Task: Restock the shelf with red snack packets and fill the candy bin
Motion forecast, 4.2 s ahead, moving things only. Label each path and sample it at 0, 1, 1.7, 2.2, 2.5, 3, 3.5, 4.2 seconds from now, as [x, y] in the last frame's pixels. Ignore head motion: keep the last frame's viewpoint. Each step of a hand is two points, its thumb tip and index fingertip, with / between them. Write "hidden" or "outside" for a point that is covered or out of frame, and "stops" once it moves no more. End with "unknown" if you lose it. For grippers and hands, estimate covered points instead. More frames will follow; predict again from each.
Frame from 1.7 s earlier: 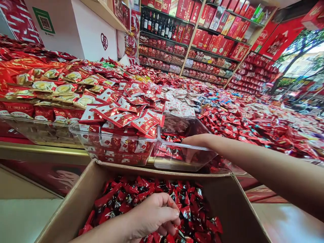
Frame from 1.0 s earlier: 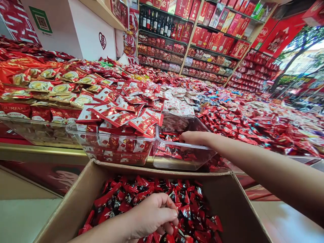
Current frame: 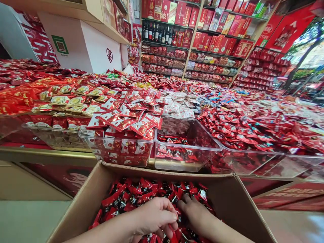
red and black wrapped candy: hidden [176, 199] [176, 194] [176, 190] [171, 197] [169, 196] [168, 195] hidden
red and black wrapped candy: hidden [192, 185] [195, 193] [195, 193] [186, 201] hidden hidden hidden
left hand: [177, 220]/[176, 219] [180, 205]/[174, 192] [176, 201]/[175, 187] [177, 194]/[175, 189] [174, 200]/[174, 191] [175, 197]/[167, 198] [171, 185]/[166, 194] [171, 199]/[171, 204]
right hand: [189, 223]/[179, 208] [187, 188]/[186, 183] [183, 196]/[178, 185] [183, 191]/[182, 198] [186, 184]/[179, 199] [176, 205]/[175, 202] unknown

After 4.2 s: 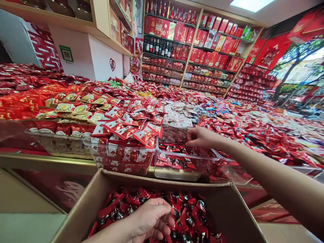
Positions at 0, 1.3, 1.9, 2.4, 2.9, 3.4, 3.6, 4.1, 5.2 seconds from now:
red and black wrapped candy: hidden hidden hidden hidden [175, 202] [167, 200] stops
red and black wrapped candy: hidden hidden hidden hidden [188, 204] [187, 203] [186, 204] [180, 202] [186, 206]
left hand: [173, 208]/[172, 213] [174, 215]/[174, 217] [174, 220]/[175, 221] [176, 220]/[176, 222] [174, 219]/[171, 195] [169, 195]/[172, 198] [176, 207]/[175, 203] [181, 208]/[179, 204] [175, 202]/[176, 202]
right hand: [190, 143]/[195, 143] [183, 171]/[185, 167] [190, 166]/[189, 167] outside/[181, 226] [185, 218]/[182, 207] [184, 210]/[180, 203] [183, 211]/[183, 202] [186, 201]/[183, 204] [189, 215]/[190, 213]

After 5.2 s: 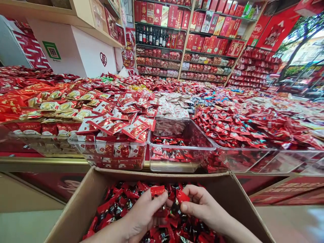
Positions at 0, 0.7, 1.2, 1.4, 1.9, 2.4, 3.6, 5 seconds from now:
red and black wrapped candy: [158, 196] [158, 193] [154, 189] [157, 192] [159, 196] [161, 198] [163, 204] [158, 191]
red and black wrapped candy: [180, 200] [175, 194] [195, 162] [180, 123] hidden hidden hidden hidden
left hand: [169, 196]/[170, 196] [174, 204]/[172, 188] [165, 191]/[166, 191] [167, 195]/[165, 194] [167, 202]/[165, 199] [168, 206]/[166, 202] [170, 214]/[170, 209] [168, 198]/[167, 189]
right hand: [182, 209]/[184, 207] [178, 204]/[176, 200] [190, 174]/[191, 159] [179, 132]/[183, 124] [171, 150]/[168, 145] [171, 154]/[170, 151] [167, 151]/[161, 151] [172, 161]/[171, 164]

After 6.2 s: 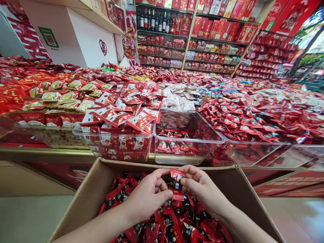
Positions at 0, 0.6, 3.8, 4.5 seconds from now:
left hand: [174, 192]/[172, 172] [174, 189]/[172, 170] [152, 207]/[156, 202] [173, 185]/[172, 185]

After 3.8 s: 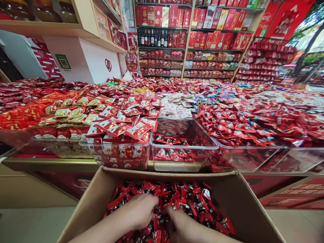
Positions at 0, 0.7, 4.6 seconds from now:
left hand: [152, 216]/[156, 211] [171, 192]/[171, 193] unknown

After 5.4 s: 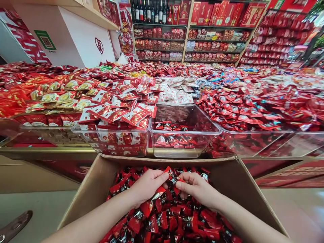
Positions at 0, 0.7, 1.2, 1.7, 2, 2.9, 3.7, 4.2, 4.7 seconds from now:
red and black wrapped candy: [172, 178] [176, 176] [175, 176] [173, 179] [187, 131] hidden hidden hidden hidden
left hand: [170, 173]/[170, 187] [172, 177]/[172, 186] [173, 177]/[173, 187] [169, 171]/[170, 182] [167, 172]/[170, 183] [167, 182]/[170, 188] [167, 182]/[168, 187] [168, 182]/[170, 187] [165, 176]/[167, 181]
right hand: [176, 184]/[179, 189] [181, 171]/[182, 178] [181, 174]/[180, 174] [182, 187]/[175, 182] [199, 144]/[199, 143] [187, 130]/[185, 129] [182, 126]/[181, 124] [178, 134]/[178, 131] unknown

